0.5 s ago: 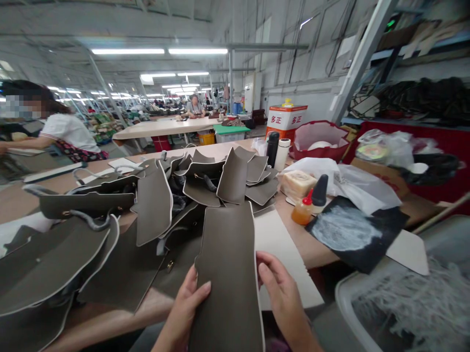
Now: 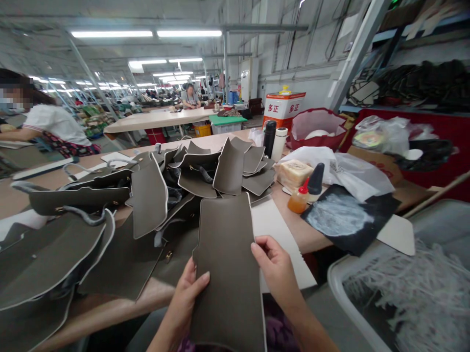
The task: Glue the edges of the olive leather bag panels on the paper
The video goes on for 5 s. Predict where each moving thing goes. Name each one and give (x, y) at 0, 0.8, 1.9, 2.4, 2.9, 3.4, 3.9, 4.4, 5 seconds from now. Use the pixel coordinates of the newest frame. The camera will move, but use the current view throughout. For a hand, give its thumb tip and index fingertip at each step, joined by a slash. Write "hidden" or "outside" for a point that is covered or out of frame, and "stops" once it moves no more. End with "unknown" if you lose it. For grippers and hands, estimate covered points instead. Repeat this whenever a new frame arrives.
olive leather bag panel: (228, 272) (233, 274) (234, 255) hidden hidden hidden hidden hidden hidden
olive leather bag panel: (228, 168) (228, 168) (228, 168) (228, 168) (228, 166) (219, 246) (219, 255) (227, 259) (232, 257)
left hand: (209, 272)/(202, 250) (211, 276)/(203, 252) (215, 255)/(209, 236) (238, 193)/(237, 184) (219, 172)/(219, 171) (208, 259)/(208, 246) (211, 270)/(211, 253) (212, 280)/(218, 264) (211, 278)/(214, 267)
right hand: (253, 245)/(251, 248) (259, 220)/(262, 232) (263, 267)/(266, 282) unknown

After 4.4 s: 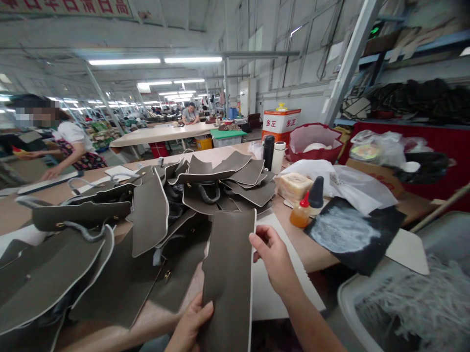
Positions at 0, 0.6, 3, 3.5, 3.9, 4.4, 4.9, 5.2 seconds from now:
olive leather bag panel: (248, 172) (248, 172) (248, 172) (242, 169) (243, 158) (200, 267) (211, 296) (216, 296)
right hand: (251, 238)/(253, 235) (261, 224)/(263, 235) (257, 185)/(258, 185) (248, 175)/(250, 177) (267, 166)/(270, 173) (259, 278)/(255, 279) (238, 269)/(238, 269) (241, 262)/(243, 272)

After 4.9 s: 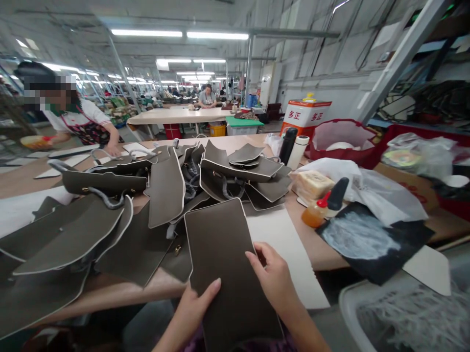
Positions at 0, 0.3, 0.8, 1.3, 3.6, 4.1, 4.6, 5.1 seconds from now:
olive leather bag panel: (236, 166) (236, 166) (236, 166) (236, 166) (240, 167) (256, 250) (234, 279) (238, 278)
left hand: (217, 280)/(213, 266) (219, 283)/(215, 266) (221, 294)/(216, 272) (220, 286)/(218, 273) (243, 181)/(248, 187) (217, 279)/(220, 279) (219, 260)/(220, 256) (218, 260)/(221, 254)
right hand: (250, 254)/(249, 254) (254, 248)/(255, 258) (256, 235)/(263, 251) (259, 249)/(259, 266) unknown

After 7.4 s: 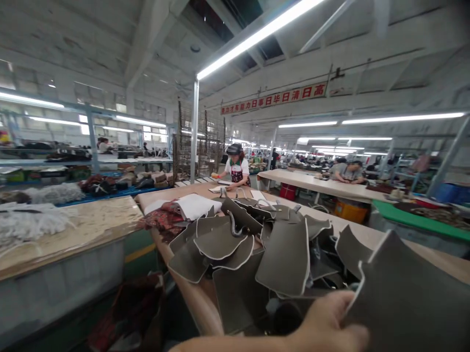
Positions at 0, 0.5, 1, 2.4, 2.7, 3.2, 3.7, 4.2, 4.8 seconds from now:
olive leather bag panel: (411, 298) outside outside hidden hidden hidden hidden hidden hidden
olive leather bag panel: (340, 296) (340, 296) (340, 296) (340, 296) (349, 296) (379, 300) outside outside outside
left hand: (369, 335)/(373, 308) outside outside outside (334, 294)/(338, 288) (339, 274)/(347, 266) outside/(368, 350) outside outside

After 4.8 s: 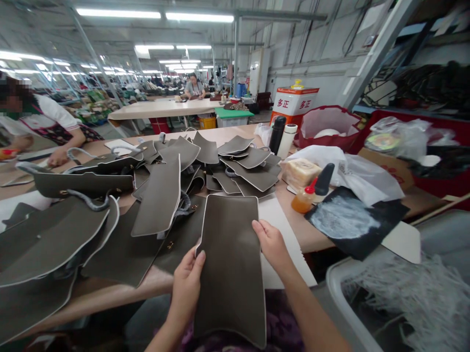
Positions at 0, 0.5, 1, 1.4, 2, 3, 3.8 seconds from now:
olive leather bag panel: (231, 266) (227, 253) (252, 248) hidden hidden hidden hidden
olive leather bag panel: (159, 198) (159, 198) (159, 198) (154, 196) (214, 225) (232, 257) (236, 263)
left hand: (205, 255)/(206, 246) (203, 243)/(204, 237) (203, 238)/(208, 227) (164, 222)/(166, 209) (233, 280)/(231, 256) (217, 266)/(213, 241) (219, 272)/(217, 248)
right hand: (255, 222)/(259, 238) (255, 270)/(249, 282) (270, 267)/(265, 263) (331, 262)/(323, 246) (230, 252)/(234, 237) (250, 248)/(250, 259) (249, 238)/(253, 246)

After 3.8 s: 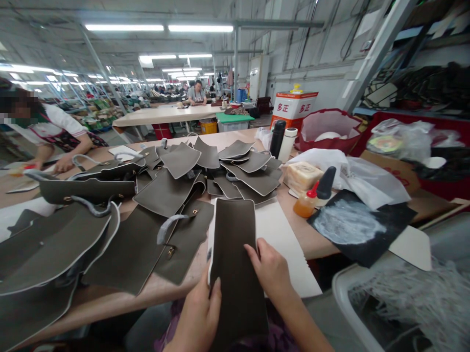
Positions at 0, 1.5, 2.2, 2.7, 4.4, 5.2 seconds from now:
olive leather bag panel: (236, 271) (237, 282) (223, 271) (225, 269) hidden hidden
olive leather bag panel: (185, 242) (185, 242) (185, 242) (185, 242) (210, 272) (217, 279)
left hand: (219, 281)/(217, 255) (219, 285)/(219, 267) (207, 262)/(201, 249) (209, 270)/(207, 251) unknown
right hand: (250, 245)/(254, 253) (256, 220)/(264, 236) (254, 264)/(248, 270) (248, 265)/(249, 283) (235, 257)/(236, 246) (239, 252)/(242, 264)

